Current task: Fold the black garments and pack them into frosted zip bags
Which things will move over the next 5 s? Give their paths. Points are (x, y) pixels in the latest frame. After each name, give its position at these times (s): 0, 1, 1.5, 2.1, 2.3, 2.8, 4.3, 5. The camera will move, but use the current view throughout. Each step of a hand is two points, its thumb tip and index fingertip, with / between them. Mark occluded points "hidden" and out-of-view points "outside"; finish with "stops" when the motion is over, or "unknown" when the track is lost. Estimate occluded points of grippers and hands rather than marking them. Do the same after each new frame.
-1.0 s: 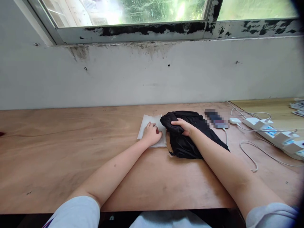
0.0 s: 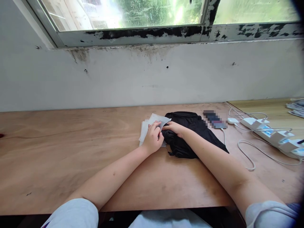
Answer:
black garment: (166, 132) (161, 132) (161, 132) (158, 136) (159, 137) (156, 137) (157, 139) (154, 137)
frosted zip bag: (154, 128) (157, 134) (157, 134) (156, 137) stops
left hand: (160, 133)/(161, 136) (163, 132)/(163, 128) (162, 132)/(159, 125) (165, 137)/(163, 132) (166, 139)/(164, 129) (166, 139)/(164, 129) (164, 138)/(163, 129) (162, 137)/(159, 134)
right hand: (161, 129)/(160, 127) (160, 138)/(156, 131) (161, 136)/(159, 135) (166, 127)/(164, 125) (166, 128)/(165, 126) (166, 132)/(166, 131) (166, 150)/(155, 128) (164, 127)/(162, 123)

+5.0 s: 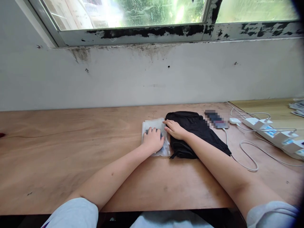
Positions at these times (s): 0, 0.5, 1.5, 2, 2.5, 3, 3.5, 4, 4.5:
black garment: (156, 137) (145, 130) (129, 119) stops
frosted zip bag: (156, 138) (140, 116) (129, 120) stops
frosted zip bag: hidden (155, 134) (155, 134) (155, 134) (155, 134) (155, 134) (155, 134) (155, 136) (155, 142)
stack of frosted zip bags: (144, 129) (144, 129) (144, 129) (144, 129) (144, 129) (144, 129) (144, 129) (155, 137) (155, 143)
left hand: (164, 137)/(160, 134) (143, 120)/(144, 120) (137, 122)/(139, 120) (142, 123)/(142, 120) (142, 124)/(141, 119) (145, 122)/(145, 118) (147, 122)/(147, 120) (152, 131)/(152, 123) (151, 131)/(153, 126)
right hand: (165, 127)/(163, 123) (165, 127)/(163, 119) (163, 133)/(161, 128) (164, 133)/(161, 128) (164, 133)/(161, 128) (164, 130)/(162, 128) (167, 128)/(165, 122) (174, 121)/(172, 122) (173, 124)/(174, 122)

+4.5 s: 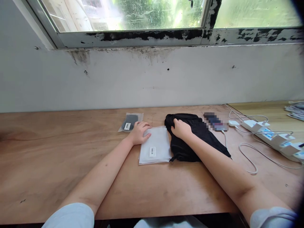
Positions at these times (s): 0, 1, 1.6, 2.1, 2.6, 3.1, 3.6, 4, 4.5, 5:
black garment: (191, 134) (175, 141) (175, 139) (170, 140) (170, 141) (166, 140) (157, 144) (159, 142) (165, 139) (163, 138)
frosted zip bag: (155, 145) (146, 141) stops
stack of frosted zip bags: (155, 146) (145, 147) stops
left hand: (151, 134)/(152, 129) (149, 153)/(153, 146) (183, 165)/(189, 157) (182, 154)/(180, 137) (181, 146)/(173, 155) (174, 153)/(177, 146) (157, 145)/(154, 143) (171, 149)/(168, 135) (165, 145)/(161, 133) (153, 135)/(156, 129)
right hand: (173, 127)/(174, 124) (181, 128)/(178, 119) (176, 125)/(174, 119) (163, 129)/(161, 124) (170, 124)/(167, 119) (179, 119)/(179, 117) (167, 122)/(169, 124) (167, 124)/(169, 126) (172, 121)/(172, 120) (171, 120)/(167, 116)

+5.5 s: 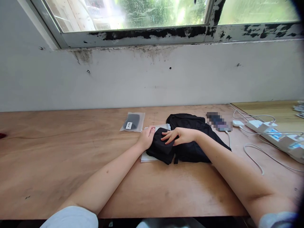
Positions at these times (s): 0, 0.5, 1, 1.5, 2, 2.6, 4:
black garment: (161, 146) (167, 145) (169, 133) (168, 133) (163, 132) (166, 135) (177, 124)
frosted zip bag: (149, 155) (149, 155) (149, 155) (149, 155) (149, 155) (149, 155) (157, 141)
left hand: (153, 129)/(157, 129) (169, 146)/(164, 134) (158, 133)/(156, 126) (167, 147)/(169, 136) (154, 138)/(159, 127) (165, 139)/(159, 129) (173, 148)/(173, 140)
right hand: (173, 146)/(164, 145) (170, 134)/(173, 132) (174, 127)/(174, 123) (175, 127)/(172, 125) (155, 143)/(160, 132) (164, 135)/(170, 133) (178, 121)/(177, 120)

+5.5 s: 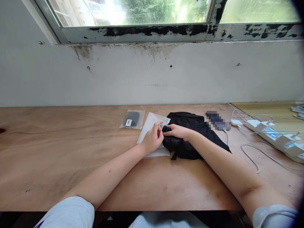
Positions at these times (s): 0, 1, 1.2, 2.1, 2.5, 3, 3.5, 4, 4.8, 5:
black garment: (169, 137) (159, 131) (159, 134) (159, 138) (160, 140) stops
frosted zip bag: (153, 129) (157, 134) (157, 138) (157, 141) stops
left hand: (161, 133)/(163, 123) (166, 135)/(169, 130) (165, 135)/(166, 127) (167, 139)/(165, 130) (168, 139)/(166, 129) (167, 138)/(166, 129) stops

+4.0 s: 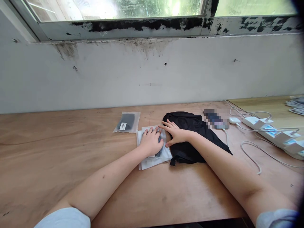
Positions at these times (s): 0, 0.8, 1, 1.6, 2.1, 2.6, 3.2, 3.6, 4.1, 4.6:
black garment: (156, 145) (156, 145) (156, 145) (156, 144) (156, 144) (154, 145) (139, 115) (136, 119) (137, 118) (141, 114)
frosted zip bag: (155, 147) (154, 147) (154, 147) (154, 147) (155, 147) (154, 146) (140, 114) (137, 119) (138, 118) (141, 114)
left hand: (163, 139)/(161, 130) (163, 140)/(162, 131) (163, 140)/(161, 132) (163, 141)/(161, 132) (162, 140)/(156, 129) (159, 138)/(158, 138) (144, 116)/(145, 112) (144, 124)/(138, 118) (140, 127)/(138, 128) (142, 128)/(142, 127)

